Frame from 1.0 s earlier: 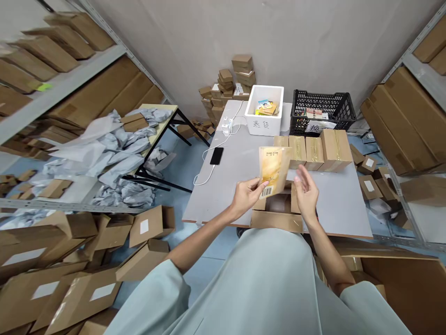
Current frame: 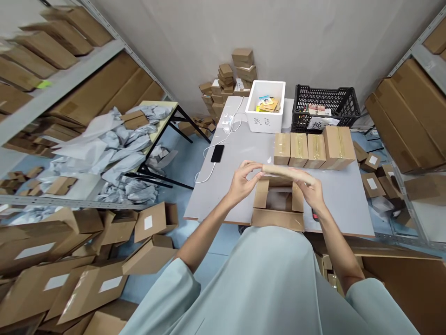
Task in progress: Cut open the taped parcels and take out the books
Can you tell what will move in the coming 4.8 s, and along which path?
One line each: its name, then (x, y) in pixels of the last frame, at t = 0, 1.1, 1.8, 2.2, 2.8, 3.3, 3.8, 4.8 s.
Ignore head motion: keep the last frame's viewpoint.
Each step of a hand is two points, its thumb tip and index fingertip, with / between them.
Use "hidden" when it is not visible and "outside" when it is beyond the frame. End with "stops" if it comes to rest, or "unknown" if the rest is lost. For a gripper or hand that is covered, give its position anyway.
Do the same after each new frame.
yellow book with green cover panel: (286, 173) (281, 174) (279, 167) (282, 181) (280, 171) (284, 176) (281, 180) (321, 101)
left hand: (265, 172)/(266, 169) (269, 171)/(266, 176) (270, 178)/(264, 184) (270, 182)/(260, 168) (275, 187)/(279, 180) (268, 179)/(268, 175) (270, 182)/(267, 179) (293, 118)/(292, 108)
right hand: (293, 178)/(289, 174) (296, 174)/(296, 183) (286, 177)/(287, 172) (290, 181)/(286, 179) (277, 190)/(278, 182) (294, 184)/(286, 182) (290, 185)/(288, 182) (332, 121)/(333, 122)

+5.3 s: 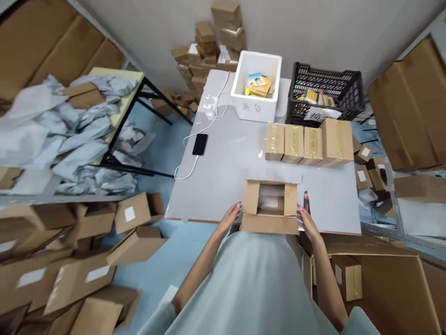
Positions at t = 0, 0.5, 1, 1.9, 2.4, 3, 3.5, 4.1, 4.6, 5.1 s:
open cardboard box: (270, 207) (232, 217) (95, 289) outside outside outside stops
left hand: (242, 202)/(244, 204) (206, 233)/(214, 219) outside outside outside outside outside (81, 327)/(121, 302) (192, 246)/(209, 240) (254, 202)/(260, 200)
right hand: (300, 208)/(295, 206) (258, 221)/(261, 208) (97, 293)/(120, 265) outside outside outside outside outside/(124, 324) (199, 287)/(224, 265) (293, 206)/(307, 203)

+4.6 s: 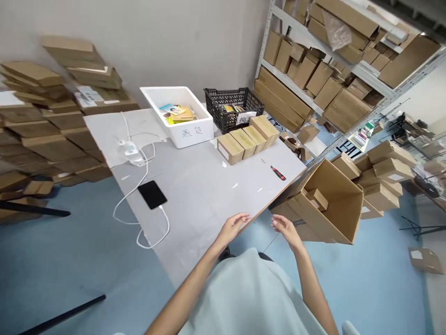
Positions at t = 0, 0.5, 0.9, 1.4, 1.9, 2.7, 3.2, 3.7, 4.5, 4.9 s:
large taped parcel with white labels: (264, 130) (264, 130) (256, 134) (256, 135) (282, 152) (234, 201) (233, 204) (236, 196) (234, 193) (237, 195)
left hand: (248, 217)/(250, 215) (258, 171)/(256, 174) (272, 143)/(268, 146) (274, 150)/(270, 153) (262, 166)/(260, 169) (219, 210)/(216, 210) (211, 216)/(219, 218) (222, 207)/(224, 209) (228, 218)/(228, 213) (219, 203)/(217, 205)
right hand: (273, 222)/(271, 217) (273, 165)/(276, 164) (262, 136)/(273, 132) (260, 136)/(269, 133) (287, 156)/(295, 148) (260, 200)/(243, 185) (254, 200)/(250, 194) (252, 181)/(252, 186) (258, 188)/(256, 187) (253, 176)/(255, 179)

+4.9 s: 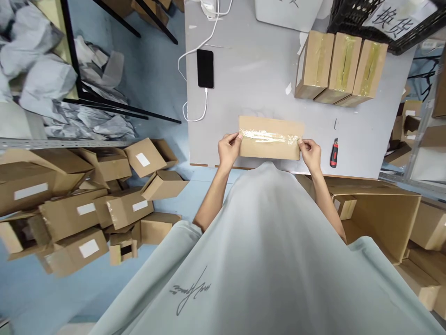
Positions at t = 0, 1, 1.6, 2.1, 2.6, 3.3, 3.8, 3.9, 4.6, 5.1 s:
large taped parcel with white labels: (271, 139) (271, 133) (271, 141) (270, 141) (271, 141) (283, 147) (290, 149) (287, 147) (275, 140) (278, 134)
left hand: (241, 135)/(242, 134) (249, 153)/(247, 147) (244, 141)/(246, 147) (242, 147)/(243, 157) (242, 138)/(242, 140) (249, 134)/(249, 141) (268, 145)/(266, 144) (264, 143)/(262, 141) (257, 136)/(256, 128) (258, 151)/(256, 142)
right hand: (298, 140)/(298, 143) (290, 152)/(290, 149) (294, 146)/(291, 151) (296, 152)/(290, 156) (297, 144)/(295, 146) (314, 147)/(314, 148) (307, 149)/(303, 144) (303, 146)/(297, 147) (293, 140)/(288, 137) (293, 159)/(294, 149)

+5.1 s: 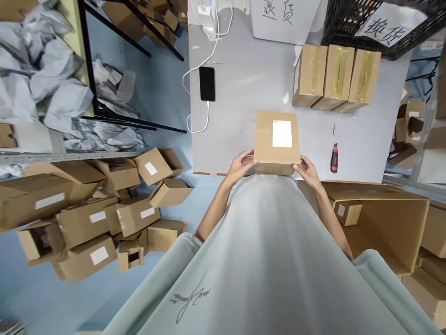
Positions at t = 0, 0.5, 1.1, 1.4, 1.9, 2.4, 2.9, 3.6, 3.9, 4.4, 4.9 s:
large taped parcel with white labels: (277, 141) (274, 140) (278, 126) (279, 130) (279, 146) (278, 145) (270, 151) (270, 152) (270, 152) (270, 152) (267, 151)
row of three small taped parcels: (336, 77) (336, 77) (336, 77) (336, 77) (336, 77) (336, 77) (336, 77) (338, 79) (349, 81) (365, 73) (365, 73)
left hand: (257, 160)/(256, 151) (257, 136)/(254, 131) (251, 121)/(256, 119) (258, 136)/(257, 129) (254, 145)/(258, 135) (249, 139)/(250, 130) (241, 138)/(246, 129) (300, 92)/(290, 87) (311, 94)/(302, 89) (326, 96)/(313, 91) (258, 144)/(239, 135)
right hand: (292, 167)/(293, 156) (291, 142)/(292, 138) (305, 131)/(300, 131) (298, 140)/(299, 138) (308, 131)/(302, 132) (306, 143)/(305, 147) (302, 155)/(303, 156) (348, 100)/(354, 105) (361, 102)/(361, 107) unknown

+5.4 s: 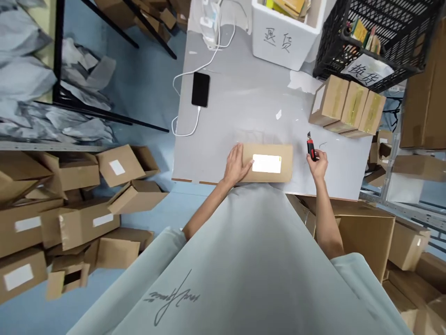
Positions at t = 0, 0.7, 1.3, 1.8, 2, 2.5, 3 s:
red and black utility knife: (311, 149) (290, 174) (294, 169) (250, 167) (244, 170) (244, 171) (238, 168)
left hand: (253, 161)/(241, 144) (245, 184)/(248, 157) (237, 165)/(240, 155) (238, 173)/(241, 156) stops
right hand: (308, 156)/(311, 151) (291, 167)/(295, 175) (296, 164)/(300, 169) (254, 167)/(264, 174) (245, 171)/(256, 173) (246, 172)/(258, 173) (238, 169)/(254, 168)

